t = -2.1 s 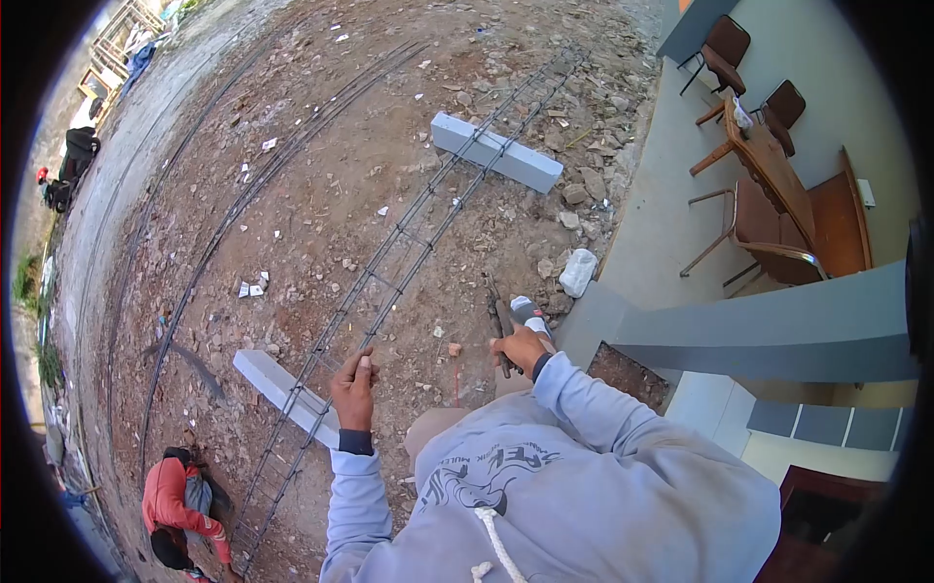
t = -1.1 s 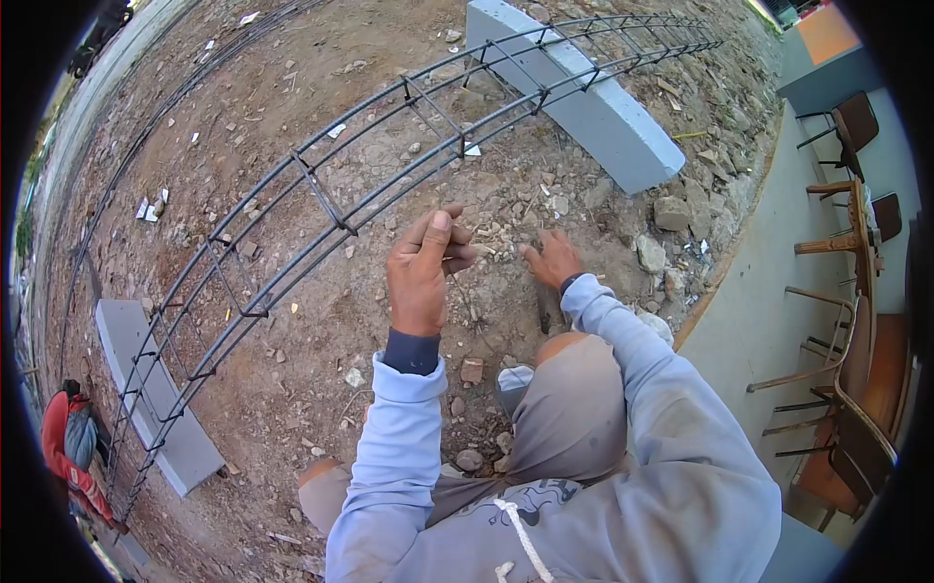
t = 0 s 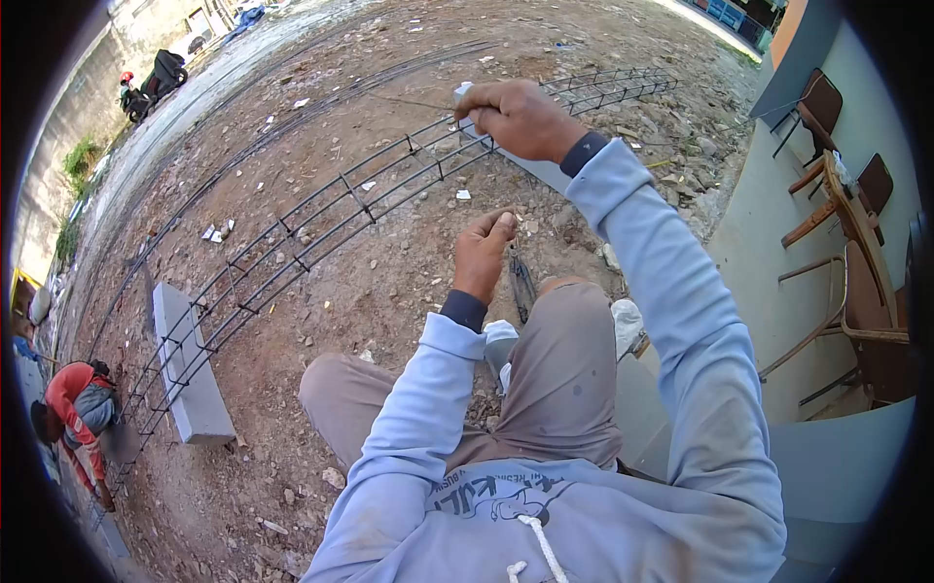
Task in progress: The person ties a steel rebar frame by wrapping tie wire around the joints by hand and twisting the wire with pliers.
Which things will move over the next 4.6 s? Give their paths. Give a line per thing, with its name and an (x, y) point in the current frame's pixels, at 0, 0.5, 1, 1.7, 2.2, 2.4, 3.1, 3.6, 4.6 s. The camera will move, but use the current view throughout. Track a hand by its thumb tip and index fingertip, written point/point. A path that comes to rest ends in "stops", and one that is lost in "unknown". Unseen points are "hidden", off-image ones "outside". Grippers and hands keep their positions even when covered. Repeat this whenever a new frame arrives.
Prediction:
thin tie wire: (489, 153) (454, 210) (442, 173) (437, 166) (436, 163) (436, 163) (438, 169) stops
left hand: (508, 218)/(512, 211) (432, 191)/(435, 190) (424, 160)/(420, 158) (433, 157)/(432, 154) (431, 150)/(428, 152) (436, 154)/(434, 154) (437, 166)/(427, 164) (436, 173)/(429, 170) (428, 162)/(428, 162)
right hand: (477, 114)/(462, 112) (476, 220)/(466, 217) (460, 188)/(456, 191) (444, 170)/(440, 169) stops

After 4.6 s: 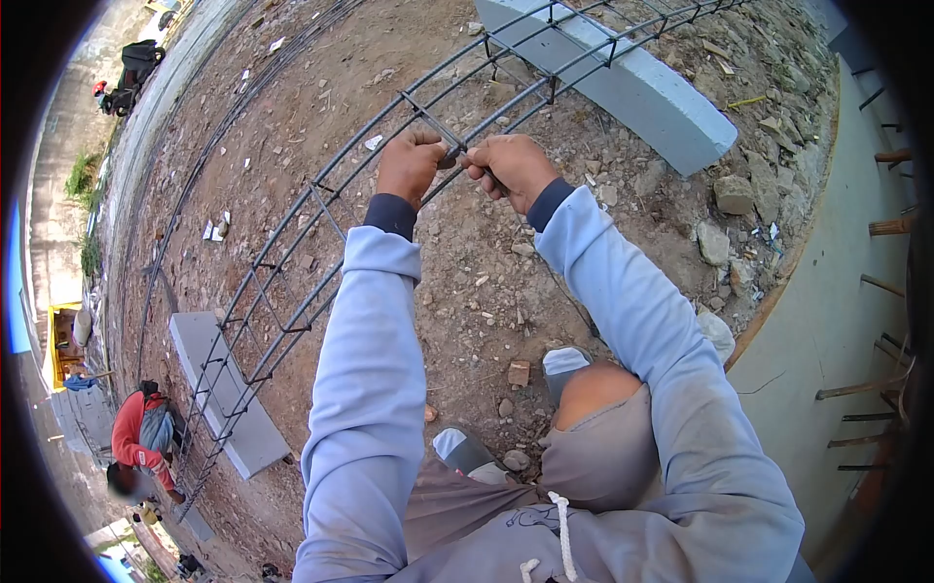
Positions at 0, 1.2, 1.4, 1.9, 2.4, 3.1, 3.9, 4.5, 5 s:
dark metal pliers: hidden (582, 313) (582, 313) (582, 313) (582, 313) (582, 313) (607, 285) (508, 153) (451, 137)
thin tie wire: (460, 157) (465, 159) (468, 162) (469, 152) (452, 136) (471, 160) (454, 153) (477, 142) (465, 146)
left hand: (443, 141)/(443, 137) (453, 149)/(445, 142) (459, 166)/(453, 140) (463, 160)/(455, 140) (458, 151)/(448, 140) (459, 148)/(454, 145) (460, 167)/(443, 141) (480, 145)/(490, 137) (477, 148)/(488, 138)
right hand: (471, 154)/(468, 164) (478, 168)/(475, 180) (482, 167)/(481, 181) (482, 169)/(485, 170) (460, 135)/(460, 123) (503, 180)/(495, 164) (607, 305)/(611, 295) (615, 183)/(543, 129) (546, 119)/(487, 100)

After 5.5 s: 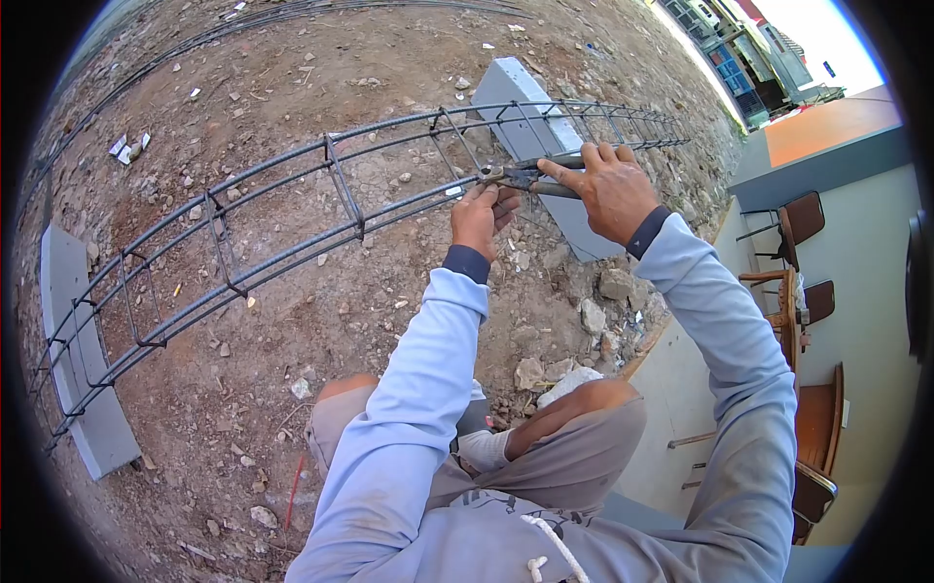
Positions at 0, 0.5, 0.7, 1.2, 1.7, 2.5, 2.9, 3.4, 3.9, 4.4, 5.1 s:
dark metal pliers: (534, 175) (547, 196) (551, 189) (561, 186) (578, 196) (578, 201) (576, 205) (574, 212) (578, 212) (556, 263) (466, 324)
thin tie wire: (480, 181) (485, 183) (486, 178) (487, 177) (485, 176) (486, 179) (483, 177) (484, 177) (485, 178) (491, 187) (399, 303)
left hand: (492, 188)/(501, 182) (498, 177)/(520, 178) (518, 163)/(536, 162) (521, 158)/(536, 163) (562, 202)/(570, 165) (568, 210)/(577, 178) (556, 211)/(564, 197) (563, 215)/(584, 175) (554, 215)/(563, 204) (520, 246)/(554, 213) (394, 294)/(389, 297)
right hand: (588, 190)/(553, 168) (566, 205)/(580, 217) (569, 202)/(592, 195) (602, 200)/(600, 173) (594, 220)/(598, 226) (580, 231)/(596, 243) (595, 230)/(600, 203) (581, 229)/(591, 229) (595, 231)/(599, 210) (540, 268)/(537, 293) (455, 320)/(451, 333)

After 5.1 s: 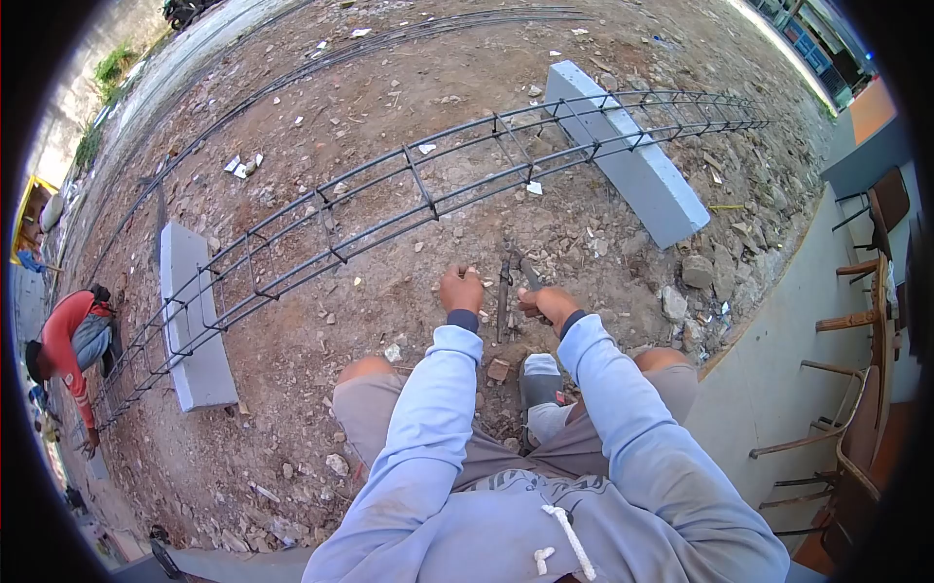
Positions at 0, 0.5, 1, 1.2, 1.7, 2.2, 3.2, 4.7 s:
dark metal pliers: (518, 284) (491, 294) (461, 303) stops
thin tie wire: (476, 277) (450, 297) (456, 239) (434, 216) stops
left hand: (471, 268)/(468, 272) (443, 287)/(445, 293) (425, 226)/(426, 233) (408, 198)/(402, 195) (426, 184)/(417, 190) (425, 208)/(425, 208) (429, 211)/(432, 207) (415, 196)/(424, 199)
right hand: (518, 288)/(517, 301) (473, 289)/(478, 304) (481, 245)/(475, 240) (457, 224)/(450, 220) (442, 212)/(438, 213) (435, 209)/(439, 214) (439, 205)/(445, 214) (435, 207)/(435, 217)

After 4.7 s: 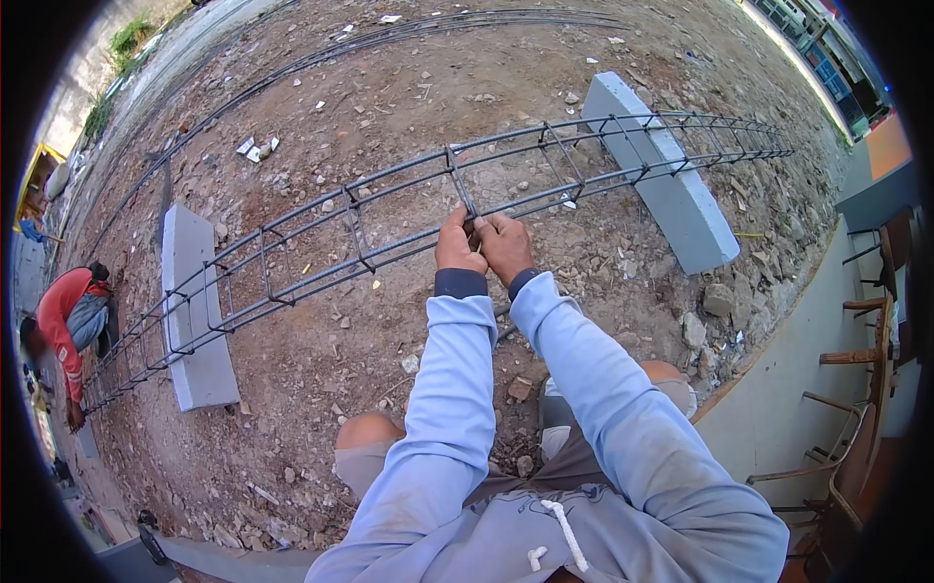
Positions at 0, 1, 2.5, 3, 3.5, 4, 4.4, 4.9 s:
dark metal pliers: (505, 324) (505, 324) (511, 318) (537, 305) (565, 257) (532, 258) (546, 230) (523, 251)
thin tie wire: (476, 226) (468, 229) (481, 250) (481, 258) (529, 303) stops
left hand: (456, 205)/(466, 209) (470, 210)/(471, 212) (473, 227)/(486, 229) (472, 226)/(486, 230) (488, 242)/(525, 242) (491, 240)/(492, 232) (488, 236)/(494, 236) (475, 234)/(491, 232)
right hand: (479, 220)/(477, 230) (478, 245)/(482, 237) (525, 313)/(529, 330) (544, 298)/(547, 296) (567, 253)/(567, 244) (520, 244)/(529, 247) (548, 247)/(537, 222) (525, 266)/(537, 266)

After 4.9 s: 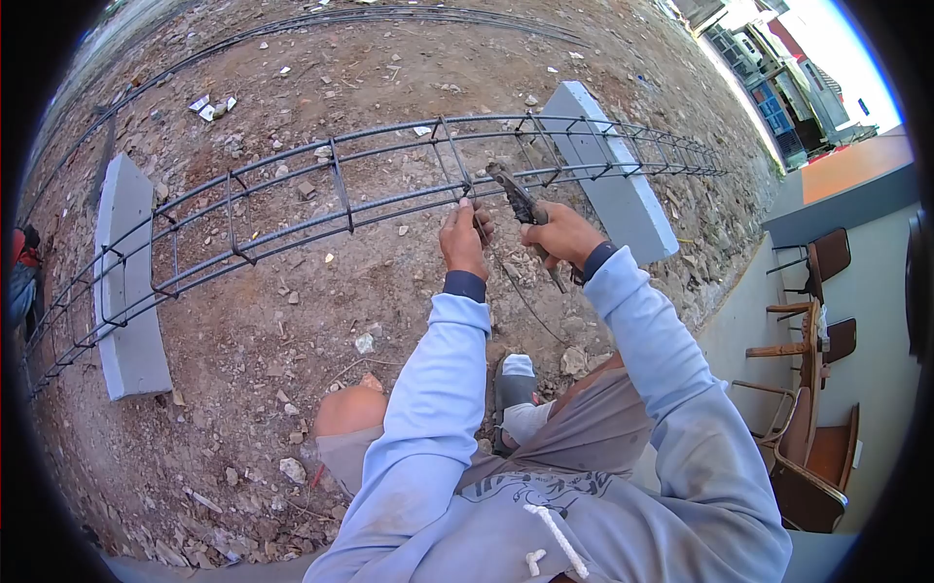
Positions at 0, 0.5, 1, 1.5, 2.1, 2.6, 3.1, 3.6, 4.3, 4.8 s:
dark metal pliers: (527, 214) (510, 202) (510, 210) (523, 214) (533, 203) (534, 203) (538, 197) (533, 227) (532, 221) (537, 208)
thin tie wire: (508, 277) (509, 271) (501, 280) (564, 262) (470, 189) stops
left hand: (465, 201)/(477, 202) (471, 197)/(475, 195) (463, 197)/(475, 201) (498, 177)/(503, 170) (487, 169)/(509, 170) (500, 169)/(514, 182) (499, 173)/(521, 177) (492, 179)/(513, 179) (500, 172)/(519, 198) (501, 180)/(518, 176)
right hand: (521, 230)/(528, 233) (540, 225)/(542, 204) (530, 228)/(538, 224) (530, 216)/(549, 200) (578, 228)/(579, 212) (572, 233)/(582, 196) (580, 212)/(576, 195) (548, 249)/(548, 273) (567, 256)/(571, 242) (561, 239)/(580, 219)

